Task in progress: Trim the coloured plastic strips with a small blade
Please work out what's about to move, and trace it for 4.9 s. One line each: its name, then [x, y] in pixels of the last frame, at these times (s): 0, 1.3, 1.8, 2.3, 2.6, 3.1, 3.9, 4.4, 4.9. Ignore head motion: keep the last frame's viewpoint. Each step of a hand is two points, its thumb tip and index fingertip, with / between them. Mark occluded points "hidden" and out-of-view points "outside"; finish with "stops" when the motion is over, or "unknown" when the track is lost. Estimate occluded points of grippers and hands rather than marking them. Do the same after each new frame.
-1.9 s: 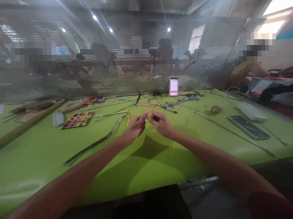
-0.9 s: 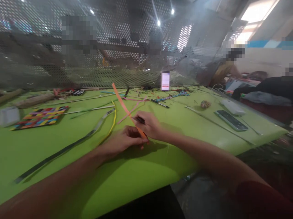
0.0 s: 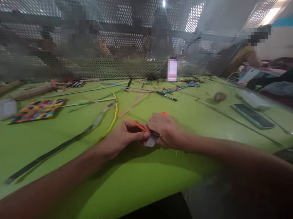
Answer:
orange plastic strip: [141, 127] [114, 112] [114, 110] [113, 109] [113, 110] [121, 114] [112, 112] stops

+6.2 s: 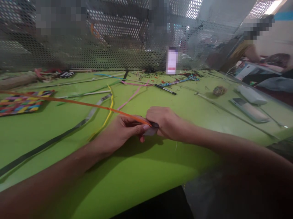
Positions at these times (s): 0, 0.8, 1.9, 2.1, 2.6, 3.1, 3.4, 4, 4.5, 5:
orange plastic strip: [98, 106] [105, 107] [112, 107] [118, 107] [116, 105] [117, 104] [114, 103] [111, 104] [100, 105] [98, 105]
small blade with orange handle: [154, 128] [164, 114] [168, 104] [167, 103] [154, 127] stops
left hand: [149, 127]/[152, 131] [149, 124]/[149, 127] [146, 116]/[144, 122] [145, 119]/[144, 123] [150, 128]/[150, 131] [152, 127]/[151, 131] [150, 126]/[151, 132] stops
right hand: [149, 124]/[153, 128] [150, 117]/[156, 119] [152, 102]/[156, 106] [152, 103]/[157, 108] [150, 124]/[153, 129] [146, 123]/[151, 130] stops

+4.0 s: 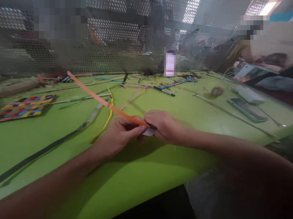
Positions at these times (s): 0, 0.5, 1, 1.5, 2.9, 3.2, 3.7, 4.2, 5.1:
orange plastic strip: [111, 107] [101, 108] [99, 109] [94, 110] [96, 113] [93, 106] [129, 105] [128, 92] [155, 116]
small blade with orange handle: [152, 129] [152, 129] [153, 129] [152, 130] [151, 131] [153, 123] [154, 119] [157, 120] [181, 90]
left hand: [148, 128]/[151, 133] [148, 128]/[149, 133] [148, 128]/[150, 133] [148, 129]/[149, 134] [151, 131]/[148, 136] [146, 126]/[145, 133] [145, 122]/[143, 126] [148, 128]/[146, 130] [144, 155]/[142, 156]
right hand: [146, 125]/[150, 131] [145, 124]/[149, 130] [145, 125]/[149, 131] [145, 126]/[151, 132] [144, 125]/[149, 131] [149, 122]/[151, 126] [146, 121]/[147, 123] [149, 123]/[152, 124] [168, 87]/[168, 88]

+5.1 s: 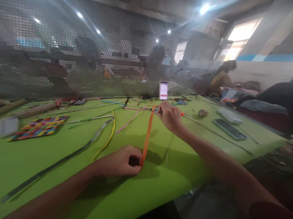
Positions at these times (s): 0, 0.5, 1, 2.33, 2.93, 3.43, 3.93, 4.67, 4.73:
orange plastic strip: [148, 135] [151, 131] [154, 134] [142, 149] [146, 145] [146, 143] stops
small blade with orange handle: [170, 113] [183, 81] [208, 58] [210, 98] hidden hidden [209, 105] [213, 112] [213, 112]
left hand: [137, 172]/[135, 173] [136, 177]/[135, 177] [131, 181]/[127, 178] [126, 185]/[123, 179] [133, 176]/[128, 178] [134, 178]/[129, 179] stops
right hand: [159, 110]/[160, 110] [173, 79]/[174, 79] [196, 55]/[202, 64] [205, 85]/[208, 84] unknown

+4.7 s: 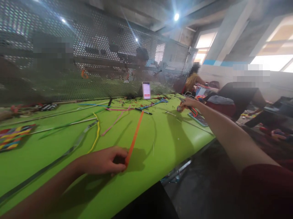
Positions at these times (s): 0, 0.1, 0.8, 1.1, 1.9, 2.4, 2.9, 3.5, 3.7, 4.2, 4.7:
orange plastic strip: [135, 138] [134, 138] [134, 139] [125, 132] [109, 125] [103, 124] [101, 123] [96, 123] [92, 122] [84, 130] [85, 130]
small blade with orange handle: [188, 106] [188, 107] [189, 102] [177, 85] [136, 146] [133, 143] stops
left hand: [125, 170]/[122, 171] [126, 171]/[122, 171] [126, 170]/[123, 172] [131, 150]/[126, 157] [131, 144]/[130, 149] [134, 142]/[132, 147] [132, 142]/[132, 146] [133, 140]/[134, 144] [132, 141]/[134, 144] [130, 140]/[132, 146] [132, 143]/[132, 150]
right hand: [178, 104]/[179, 104] [177, 102]/[178, 102] [183, 99]/[182, 101] [171, 91]/[173, 93] [129, 143]/[134, 146] [129, 140]/[133, 145] [131, 139]/[135, 144] stops

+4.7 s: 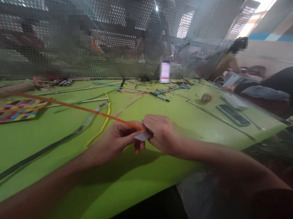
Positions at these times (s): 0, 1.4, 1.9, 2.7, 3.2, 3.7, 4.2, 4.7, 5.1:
orange plastic strip: [92, 111] [115, 109] [105, 106] [113, 108] [113, 109] [109, 107] [109, 107] [107, 105] [107, 105]
left hand: [146, 134]/[146, 144] [148, 133]/[147, 144] [149, 134]/[146, 145] [149, 134]/[144, 147] [148, 133]/[144, 145] [150, 134]/[143, 147] [151, 136]/[144, 147] [150, 135]/[142, 148] [149, 136]/[142, 149]

